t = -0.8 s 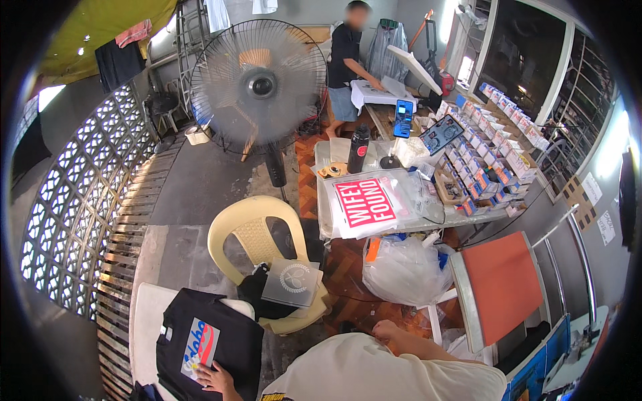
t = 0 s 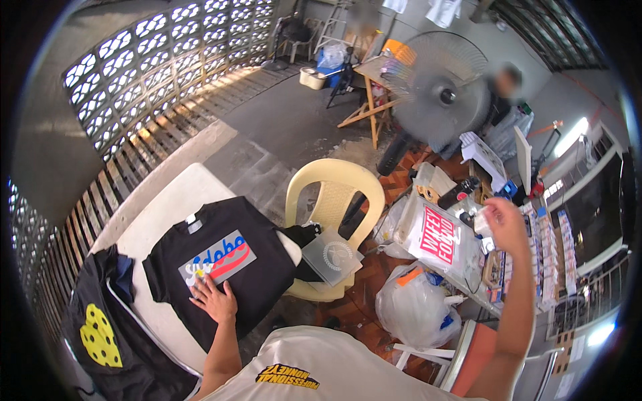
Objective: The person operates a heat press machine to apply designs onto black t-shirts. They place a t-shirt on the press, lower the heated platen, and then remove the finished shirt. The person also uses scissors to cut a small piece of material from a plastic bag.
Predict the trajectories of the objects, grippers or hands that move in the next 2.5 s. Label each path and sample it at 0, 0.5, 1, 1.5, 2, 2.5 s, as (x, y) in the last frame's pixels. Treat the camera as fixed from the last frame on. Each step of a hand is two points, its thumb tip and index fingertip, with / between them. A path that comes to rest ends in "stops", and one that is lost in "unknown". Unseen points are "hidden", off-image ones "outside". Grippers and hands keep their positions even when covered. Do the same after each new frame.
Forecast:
left hand: (225, 284)/(204, 276) (227, 284)/(206, 275) (225, 284)/(204, 275) (212, 286)/(191, 275) (291, 359)/(283, 353) outside
right hand: (488, 214)/(489, 203) (318, 277)/(311, 293) outside (363, 316)/(359, 315) (354, 305)/(350, 301) outside

